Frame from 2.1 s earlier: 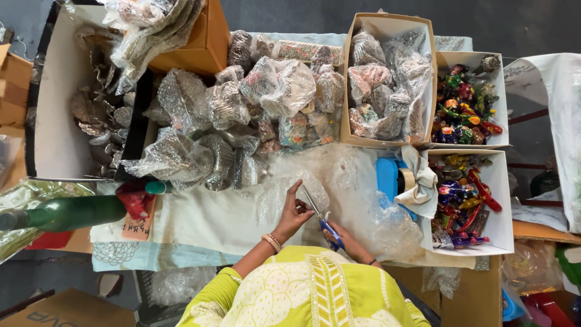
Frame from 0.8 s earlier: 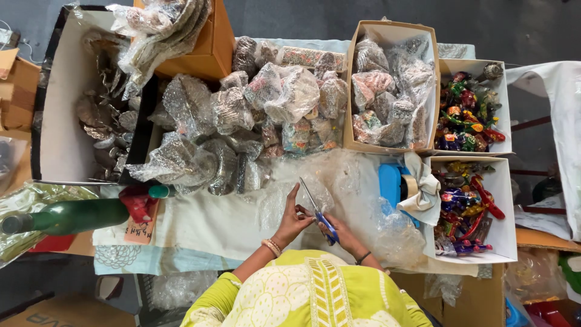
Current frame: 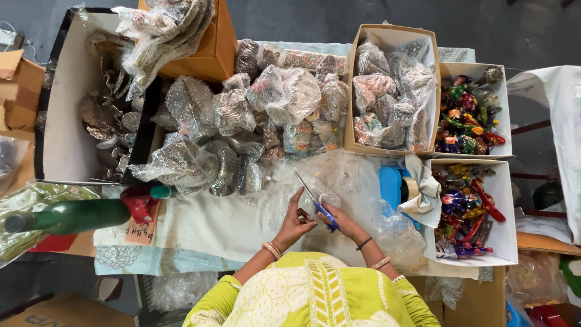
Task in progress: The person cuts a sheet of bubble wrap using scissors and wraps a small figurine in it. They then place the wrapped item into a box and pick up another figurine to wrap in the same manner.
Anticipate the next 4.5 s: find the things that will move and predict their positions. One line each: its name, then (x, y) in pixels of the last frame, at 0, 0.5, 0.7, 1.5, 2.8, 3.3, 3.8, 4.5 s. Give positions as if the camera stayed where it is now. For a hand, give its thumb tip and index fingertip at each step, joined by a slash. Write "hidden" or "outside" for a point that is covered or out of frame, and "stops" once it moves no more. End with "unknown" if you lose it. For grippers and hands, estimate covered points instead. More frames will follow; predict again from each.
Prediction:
blue-handled scissors: (316, 203) (314, 200) (316, 200) (359, 208) stops
clear bubble wrap sheet: (282, 203) (281, 205) (280, 204) (295, 201) (301, 197) stops
crumpled bubble wrap scrap: (399, 238) (399, 238) (399, 238) (399, 238) (411, 239) (401, 227) (408, 234) hidden
left hand: (314, 225)/(302, 188) (311, 227)/(301, 192) (300, 228)/(294, 198) (302, 213)/(307, 209) (309, 221)/(317, 208) stops
right hand: (319, 213)/(316, 211) (316, 210)/(319, 210) (317, 212)/(321, 213) (357, 227)/(369, 214) (382, 223)/(378, 212) (393, 245)/(392, 232) (402, 241)/(416, 236) (396, 256)/(411, 249)

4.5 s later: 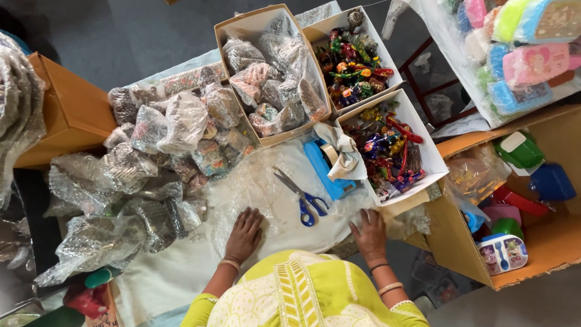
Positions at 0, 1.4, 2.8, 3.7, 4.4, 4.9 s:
blue-handled scissors: (301, 195) (301, 195) (301, 208) stops
right hand: (351, 223)/(362, 210) (355, 208)/(357, 196) (318, 223)/(314, 218) (344, 211)/(345, 208) (353, 199)/(352, 197) (334, 216)/(337, 208)

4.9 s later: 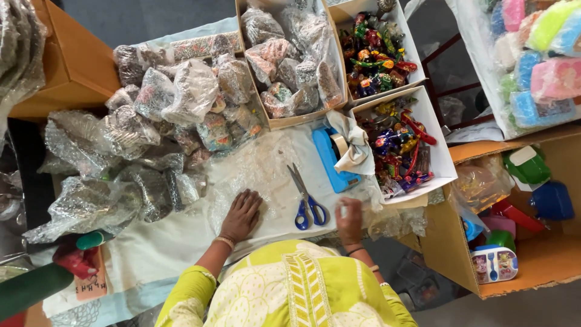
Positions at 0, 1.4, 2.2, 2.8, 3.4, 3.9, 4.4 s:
blue-handled scissors: (305, 196) (305, 196) (307, 191) (325, 193) (330, 198) stops
cut piece of bubble wrap: (266, 159) (266, 159) (266, 159) (266, 159) (273, 163) (284, 162) (380, 198)
left hand: (257, 213)/(260, 198) (259, 214)/(260, 198) (259, 216)/(259, 196) (254, 212)/(256, 204) (247, 214)/(245, 214) (287, 193)/(289, 189) (271, 198)/(272, 193)
right hand: (337, 207)/(341, 199) (354, 197)/(365, 189) (301, 202)/(304, 185) (321, 202)/(320, 187) (309, 153)/(307, 150) (288, 194)/(288, 181) (372, 197)/(375, 186)

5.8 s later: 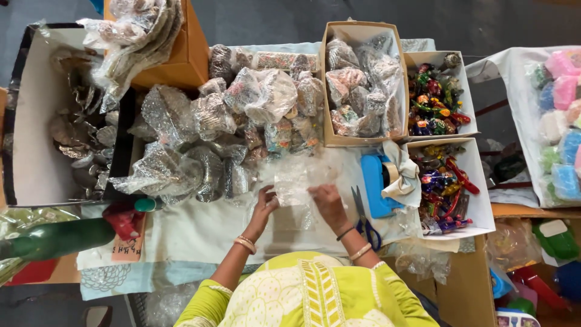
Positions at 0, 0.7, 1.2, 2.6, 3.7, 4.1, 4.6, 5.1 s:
clear bubble wrap sheet: (296, 182) (301, 201) (302, 200) (305, 197) (309, 197) (306, 196) (301, 202) (308, 201)
left hand: (279, 203)/(275, 190) (270, 204)/(268, 189) (271, 199)/(271, 189) (273, 183)/(269, 176) (293, 170)/(288, 167) (283, 168)/(281, 170) (287, 212)/(291, 194) (281, 212)/(285, 200)
right hand: (314, 197)/(310, 191) (327, 170)/(329, 165) (353, 202)/(354, 198) (340, 209)/(339, 200) (313, 203)/(320, 174) (312, 202)/(319, 175) (311, 205)/(319, 174) (314, 210)/(322, 174)

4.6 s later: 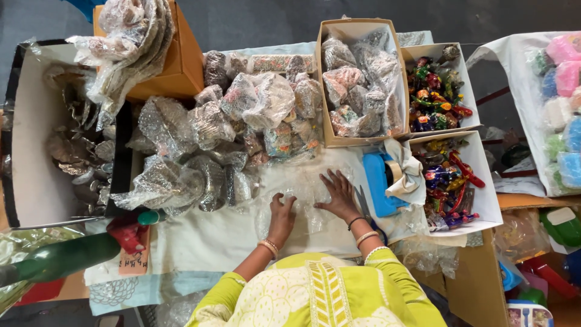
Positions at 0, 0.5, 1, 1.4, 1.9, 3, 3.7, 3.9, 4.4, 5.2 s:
purple and pink figurine: (437, 175) (437, 175) (437, 175) (437, 175) (441, 174) (429, 182) (303, 206) (303, 202) (310, 199) (320, 195)
white wiping cloth: (406, 174) (406, 174) (406, 174) (406, 174) (406, 174) (406, 174) (402, 170) (400, 169) (317, 179) (330, 210)
left hand: (291, 215)/(293, 196) (285, 215)/(287, 203) (304, 211)/(303, 189) (305, 211)/(305, 190) (307, 209)/(307, 188) (305, 203)/(307, 189) (310, 206)/(310, 195) (311, 207)/(311, 188) (321, 208)/(321, 190) (324, 205)/(322, 185)
right hand: (314, 205)/(321, 175) (318, 210)/(324, 174) (352, 194)/(354, 184) (369, 196)/(366, 186) (459, 172)/(469, 168) (464, 179)/(458, 175) (387, 184)/(406, 160) (402, 187)/(408, 172) (326, 208)/(325, 192) (328, 205)/(326, 191)

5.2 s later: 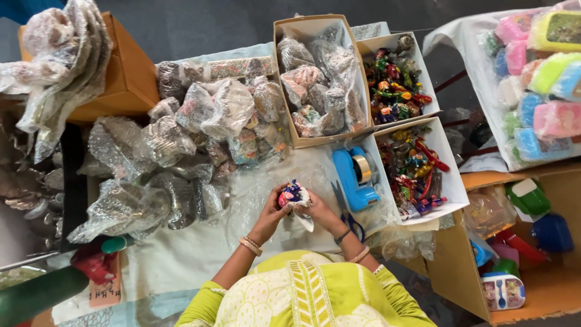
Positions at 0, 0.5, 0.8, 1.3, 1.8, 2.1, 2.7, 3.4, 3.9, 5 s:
clear bubble wrap sheet: (290, 209) (290, 209) (290, 209) (288, 202) (286, 200) (283, 201) (287, 200) (281, 201) (276, 203) (288, 195)
purple and pink figurine: (291, 194) (261, 194) (287, 198) (290, 196) stops
white wiping cloth: (300, 209) (384, 184) (382, 190) stops
left hand: (291, 206)/(288, 186) (262, 201)/(255, 184) (288, 207)/(284, 189) (289, 208)/(285, 189) (287, 206)/(284, 189) (286, 208)/(283, 181) (285, 208)/(291, 193) (283, 207)/(288, 191) (261, 216)/(254, 209) (286, 202)/(281, 191)
right hand: (296, 205)/(294, 191) (370, 188)/(393, 168) (337, 185)/(342, 174) (311, 180)/(317, 159) (302, 192)/(303, 187) (299, 204)/(293, 198) (316, 206)/(322, 202) (291, 198)/(289, 195) (290, 200)/(286, 192) (291, 200)/(293, 191)

